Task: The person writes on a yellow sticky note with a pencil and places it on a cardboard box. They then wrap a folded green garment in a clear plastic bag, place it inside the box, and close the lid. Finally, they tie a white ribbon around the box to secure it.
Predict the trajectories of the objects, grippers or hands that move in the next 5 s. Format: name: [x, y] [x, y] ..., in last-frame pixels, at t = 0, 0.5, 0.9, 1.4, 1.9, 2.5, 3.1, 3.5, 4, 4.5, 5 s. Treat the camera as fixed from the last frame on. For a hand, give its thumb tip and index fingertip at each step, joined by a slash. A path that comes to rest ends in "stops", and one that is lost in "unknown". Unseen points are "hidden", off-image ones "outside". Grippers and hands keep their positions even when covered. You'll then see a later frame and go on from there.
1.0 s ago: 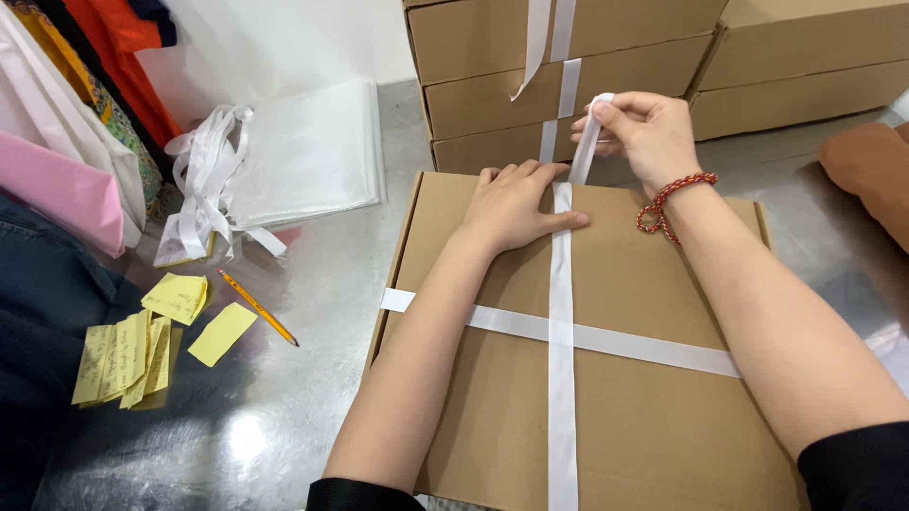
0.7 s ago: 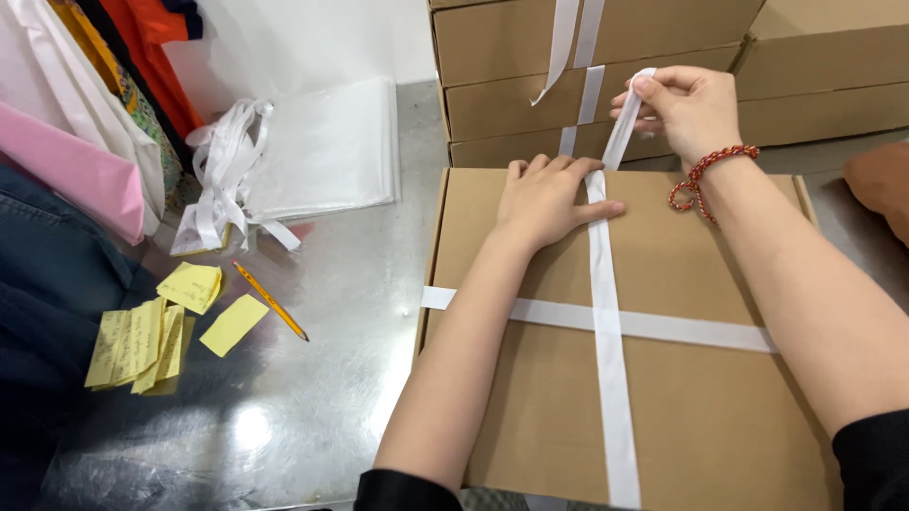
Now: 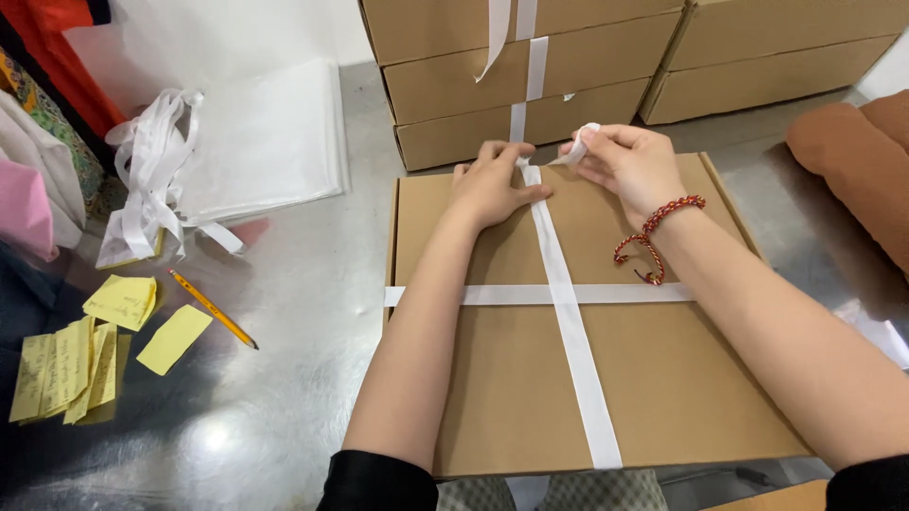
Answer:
white ribbon: [558, 277] [556, 277] [563, 283] [564, 277] [562, 280] [562, 284] [563, 281] [559, 289] [552, 290] [563, 305] [564, 298]
flat brown cardboard box: [582, 312] [582, 312] [582, 312] [582, 312] [582, 312] [591, 345] [602, 353] [607, 376] [592, 358] [584, 372] [584, 366]
left hand: [554, 193]/[527, 151] [542, 182]/[523, 144] [535, 176]/[541, 170] [534, 179]/[542, 168] [536, 185]/[524, 146] [539, 202]/[516, 149] [553, 231]/[519, 147] [555, 247]/[521, 152] [532, 221]/[524, 174] stops
right hand: [578, 132]/[574, 134] [563, 154]/[562, 150] [587, 315]/[583, 329] [563, 190]/[557, 159] [555, 166]/[536, 161] [567, 154]/[539, 155] [570, 144]/[541, 148] [565, 138]/[543, 148] [561, 164]/[540, 174] [635, 394]/[590, 353] [560, 205]/[547, 174]

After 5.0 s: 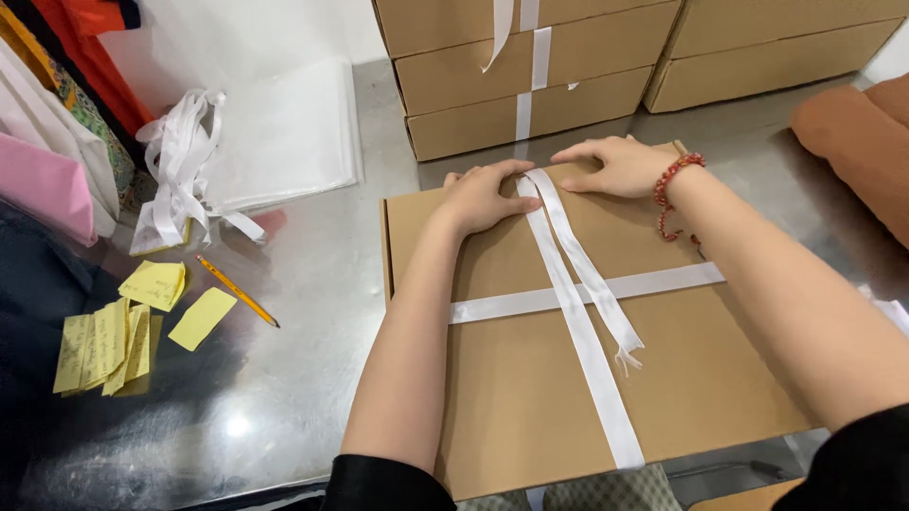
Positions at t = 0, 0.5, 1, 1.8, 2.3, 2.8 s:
left hand: [536, 205]/[531, 166] [535, 207]/[517, 150] [541, 218]/[520, 157] [555, 234]/[520, 169] [549, 232]/[521, 167] [547, 223]/[536, 181]
right hand: [566, 187]/[553, 159] [532, 167]/[521, 165] [544, 153]/[524, 157] [539, 137]/[528, 139] [638, 370]/[591, 334] [750, 251]/[728, 256]

